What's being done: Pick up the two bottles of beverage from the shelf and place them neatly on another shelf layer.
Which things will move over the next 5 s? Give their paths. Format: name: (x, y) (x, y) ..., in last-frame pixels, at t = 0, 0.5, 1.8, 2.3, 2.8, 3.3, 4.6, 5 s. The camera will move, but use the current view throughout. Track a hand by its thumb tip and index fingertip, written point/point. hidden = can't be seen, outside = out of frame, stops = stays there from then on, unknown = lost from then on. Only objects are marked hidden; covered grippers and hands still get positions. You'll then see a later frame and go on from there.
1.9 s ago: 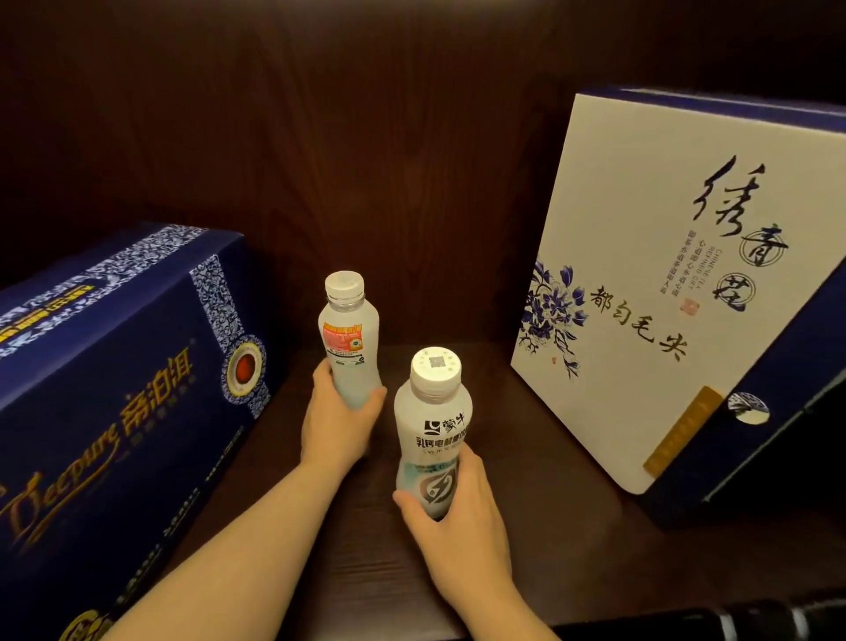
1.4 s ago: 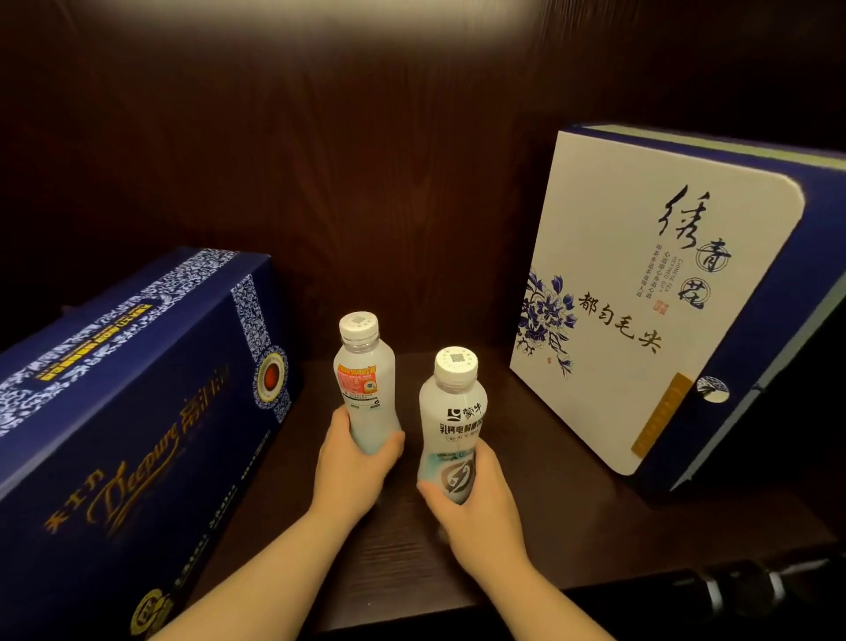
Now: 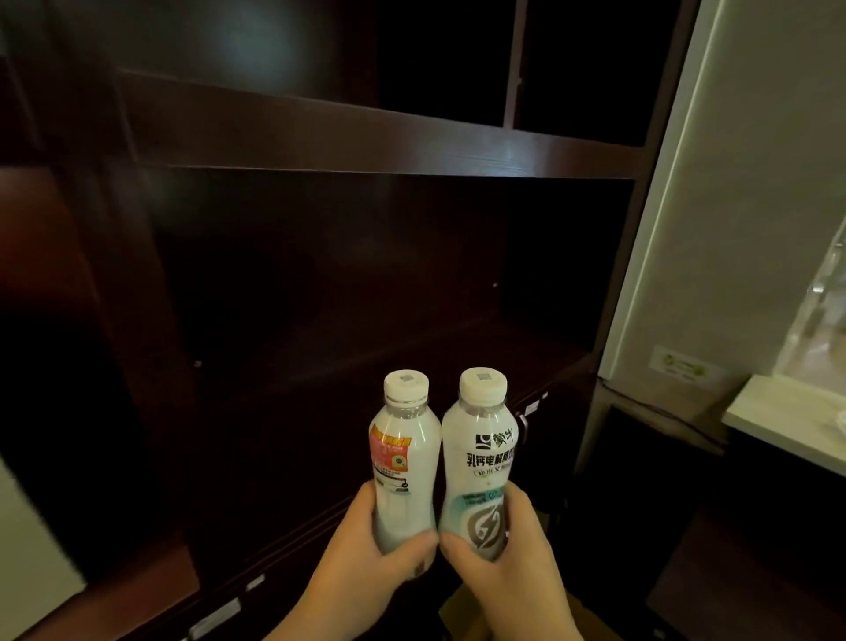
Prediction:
white drink bottle: (404, 469) (452, 355) (452, 360) (454, 359) (454, 361) (453, 366) stops
white drink bottle: (478, 465) (492, 352) (475, 359) stops
left hand: (439, 544)/(410, 487) (471, 395)/(453, 371) (475, 388)/(434, 377) (474, 385)/(439, 377) (473, 387)/(442, 378) (467, 395)/(447, 378) (476, 401)/(451, 383) (475, 401)/(454, 383)
right hand: (435, 551)/(474, 480) (474, 393)/(493, 364) (473, 390)/(477, 367) (473, 390)/(476, 368) (473, 390)/(477, 366) (473, 393)/(477, 366) (477, 399)/(480, 369) (478, 398)/(479, 368)

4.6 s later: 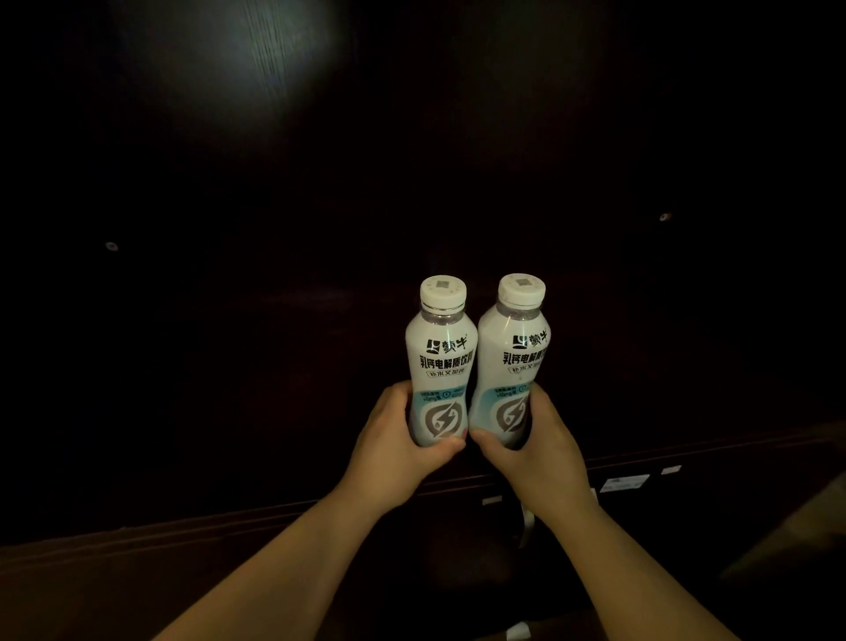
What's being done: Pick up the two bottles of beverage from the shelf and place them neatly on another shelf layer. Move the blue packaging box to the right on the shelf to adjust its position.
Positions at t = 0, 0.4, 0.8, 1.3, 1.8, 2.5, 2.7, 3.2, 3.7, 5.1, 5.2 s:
left hand: (463, 439)/(429, 385) (463, 440)/(431, 389) (463, 441)/(430, 386) (463, 440)/(430, 387) (413, 432)/(384, 396) outside unknown
right hand: (472, 437)/(506, 377) (472, 435)/(507, 375) (469, 436)/(509, 377) (468, 436)/(512, 372) (478, 460)/(544, 412) outside outside outside outside outside outside

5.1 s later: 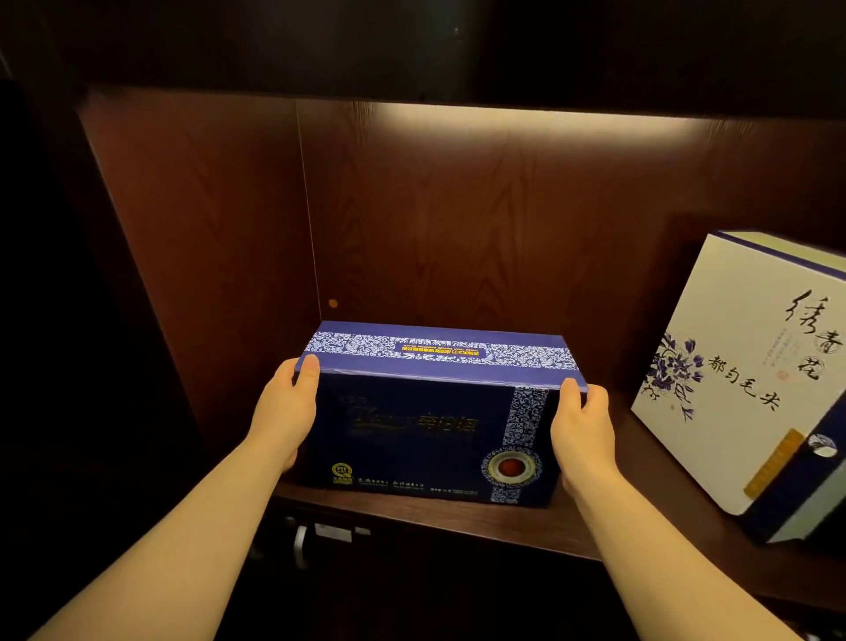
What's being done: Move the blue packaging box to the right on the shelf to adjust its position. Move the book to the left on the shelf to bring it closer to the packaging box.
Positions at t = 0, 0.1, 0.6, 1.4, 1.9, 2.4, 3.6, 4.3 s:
blue packaging box: (434, 416) (434, 420) (430, 429) (430, 431) (430, 431) (430, 433) hidden (480, 441)
left hand: (308, 356)/(316, 360) (305, 357)/(314, 358) (301, 361)/(311, 362) (301, 362)/(311, 362) (301, 362)/(311, 362) (300, 363)/(311, 364) (710, 235)/(687, 257) (673, 253)/(672, 258)
right hand: (571, 381)/(566, 391) (573, 385)/(568, 397) (575, 398)/(569, 413) (575, 402)/(569, 421) (574, 405)/(569, 417) (574, 403)/(568, 420) outside outside

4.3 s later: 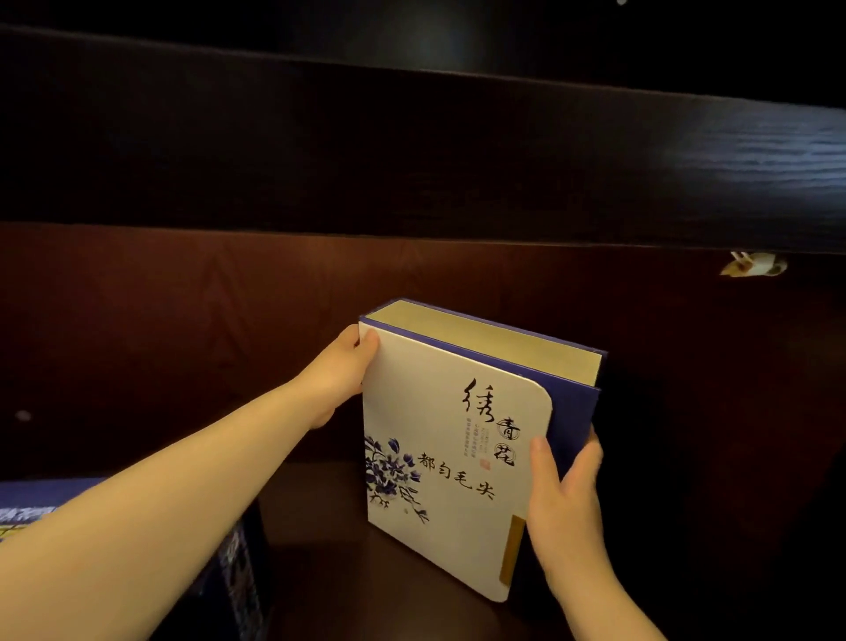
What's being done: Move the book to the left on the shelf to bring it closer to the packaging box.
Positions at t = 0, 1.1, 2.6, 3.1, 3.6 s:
white and blue book-shaped box: (469, 456) (350, 608) (355, 607) (362, 599) (354, 610)
left hand: (370, 327)/(375, 330) (233, 429)/(235, 441) (252, 495)/(225, 409) (259, 487)/(236, 369) (259, 494)/(236, 371)
right hand: (532, 439)/(560, 409) (518, 486)/(517, 458) (499, 527)/(509, 492) (493, 513)/(509, 487) (485, 522)/(508, 494)

